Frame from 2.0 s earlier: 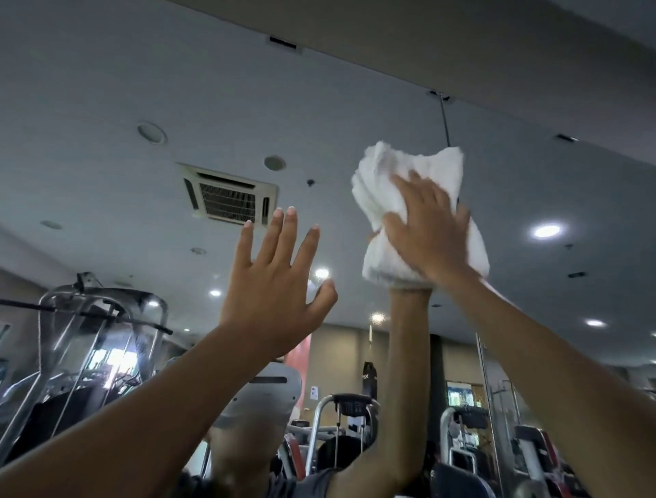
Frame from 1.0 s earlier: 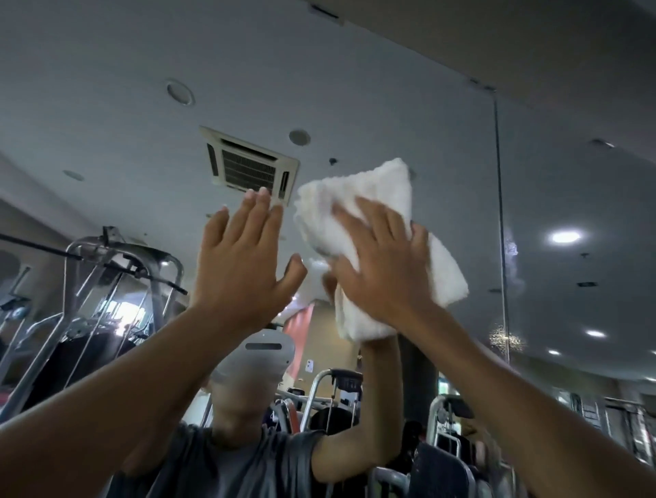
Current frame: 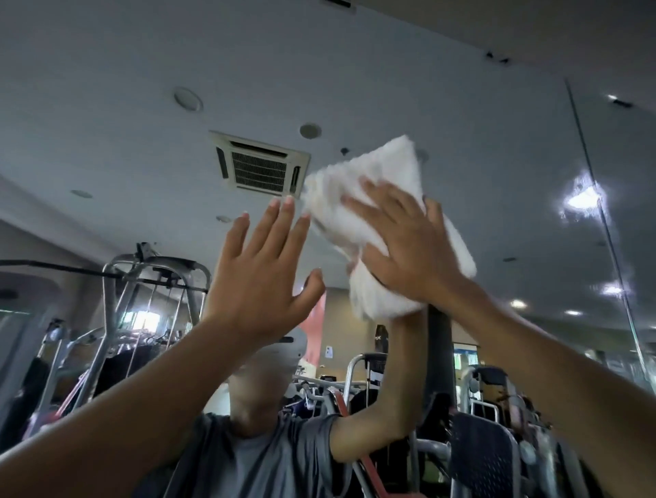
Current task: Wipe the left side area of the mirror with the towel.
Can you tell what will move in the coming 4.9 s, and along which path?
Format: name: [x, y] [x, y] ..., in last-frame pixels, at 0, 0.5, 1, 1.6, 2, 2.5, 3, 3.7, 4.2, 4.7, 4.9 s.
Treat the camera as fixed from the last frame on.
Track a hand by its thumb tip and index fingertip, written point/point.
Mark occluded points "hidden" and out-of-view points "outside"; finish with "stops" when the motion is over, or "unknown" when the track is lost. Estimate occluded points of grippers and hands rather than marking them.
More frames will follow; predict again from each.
white towel: [386, 224] [349, 211] [297, 202] [243, 182] [125, 185] [36, 162] outside outside outside outside outside
left hand: [316, 269]/[298, 215] [297, 250]/[275, 202] [235, 281]/[232, 229] [64, 256]/[90, 218] outside/[12, 188] outside outside outside outside outside outside
right hand: [364, 247]/[346, 199] [319, 229]/[308, 182] [259, 215]/[252, 168] [214, 202]/[187, 157] [79, 211]/[63, 159] outside outside outside outside outside outside

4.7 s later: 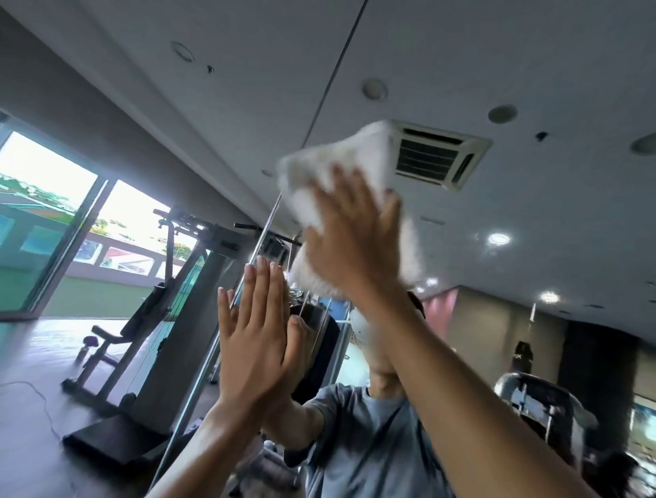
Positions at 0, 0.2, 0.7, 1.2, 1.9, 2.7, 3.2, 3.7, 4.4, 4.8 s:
white towel: [346, 207] [345, 237] [466, 234] [605, 268] outside outside outside outside outside outside
left hand: [289, 316]/[272, 267] [291, 316]/[273, 268] [311, 318]/[274, 270] [402, 342]/[373, 291] [602, 436]/[545, 370] outside outside outside outside outside
right hand: [312, 226]/[312, 180] [327, 259]/[299, 223] [442, 254]/[419, 212] [572, 271]/[565, 219] outside/[647, 405] outside outside outside outside outside

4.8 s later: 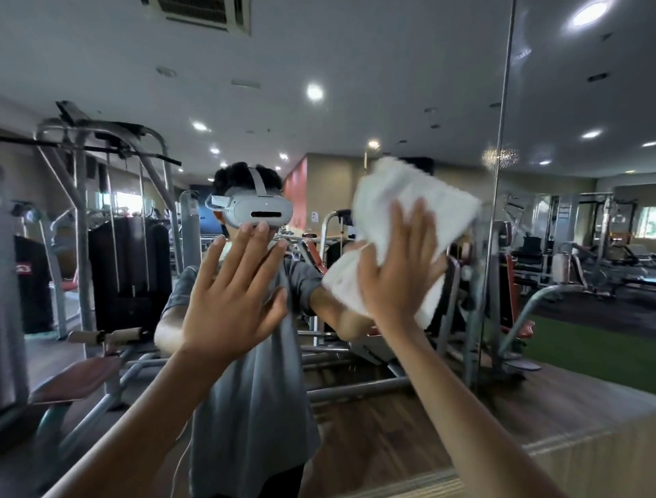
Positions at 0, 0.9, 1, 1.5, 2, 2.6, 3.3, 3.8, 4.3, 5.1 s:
white towel: [404, 241] [309, 216] [255, 232] [205, 232] [143, 206] [28, 265] outside outside outside outside
left hand: [281, 282]/[274, 234] [169, 267]/[139, 211] [166, 270]/[134, 212] [126, 285]/[110, 232] [52, 293]/[40, 239] outside outside outside outside outside
right hand: [372, 237]/[397, 201] [264, 217]/[296, 170] [211, 244]/[228, 188] [164, 254]/[167, 195] [92, 222]/[104, 158] outside outside outside outside outside

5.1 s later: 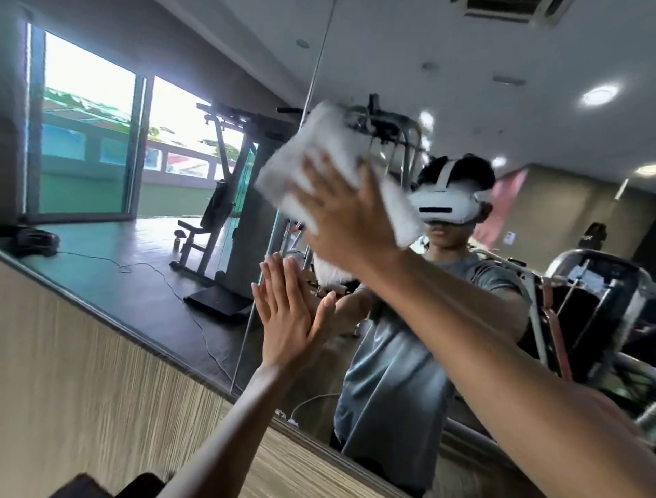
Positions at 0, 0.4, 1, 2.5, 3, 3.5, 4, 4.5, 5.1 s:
white towel: [334, 191] [361, 161] [337, 252] [525, 306] [616, 348] outside outside outside outside
left hand: [327, 294]/[283, 259] [323, 314]/[272, 276] [310, 360]/[264, 319] [375, 369]/[351, 319] [422, 371]/[395, 327] [476, 389]/[460, 341] [536, 400]/[488, 344] [594, 446]/[543, 383] outside
right hand: [309, 225]/[293, 177] [330, 190]/[319, 147] [311, 274]/[294, 231] [472, 308]/[491, 261] [551, 351]/[572, 296] [615, 397]/[633, 334] outside outside outside

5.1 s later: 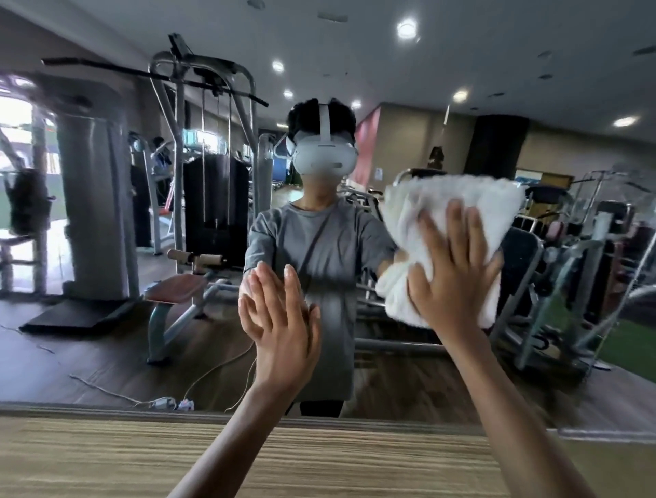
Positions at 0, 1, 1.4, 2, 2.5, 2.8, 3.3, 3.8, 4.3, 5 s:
white towel: [448, 246] [600, 281] [571, 333] [584, 353] [550, 350] [500, 366] [442, 360] [365, 361] [267, 357] [189, 315]
left hand: [313, 307]/[280, 268] [418, 314]/[406, 271] [417, 316]/[409, 278] [417, 317]/[416, 284] [379, 325]/[379, 294] [364, 332]/[363, 301] [297, 323]/[273, 290] [222, 341]/[208, 306] [151, 359]/[140, 324] [27, 381]/outside
right hand: [413, 256]/[423, 210] [586, 276]/[623, 245] [546, 337]/[572, 302] [589, 338]/[624, 340] [544, 329]/[584, 332] [472, 371]/[496, 339] [413, 378]/[420, 340] [346, 385]/[334, 351] [256, 389]/[228, 356] [166, 328]/[161, 282]

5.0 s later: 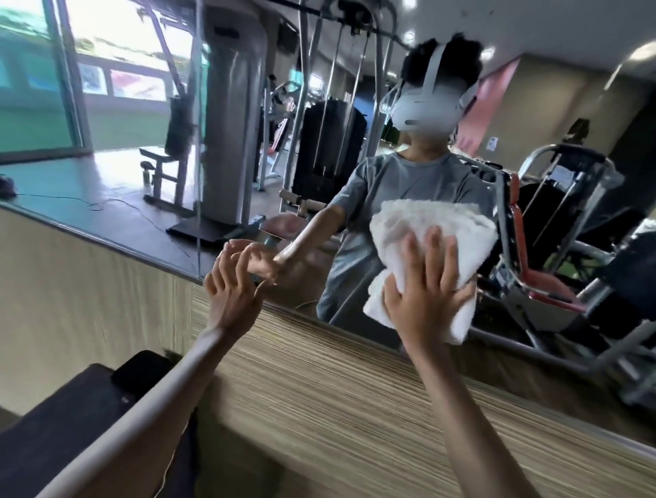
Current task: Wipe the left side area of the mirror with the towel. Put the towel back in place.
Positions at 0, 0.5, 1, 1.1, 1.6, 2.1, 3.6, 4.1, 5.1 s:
white towel: [428, 267] [321, 231] [269, 236] [252, 232] [254, 266] [281, 284] [449, 350] outside outside
left hand: [271, 283]/[248, 252] [199, 277]/[172, 253] [186, 306]/[165, 268] [184, 305]/[163, 265] [185, 294]/[161, 263] [179, 296]/[165, 260] [362, 341]/[310, 322] [502, 397]/[442, 371] outside
right hand: [395, 272]/[414, 231] [305, 252]/[283, 219] [263, 258]/[230, 242] [237, 256]/[210, 236] [244, 294]/[215, 273] [267, 315]/[248, 289] [431, 379]/[414, 356] outside [421, 497]/[390, 467]

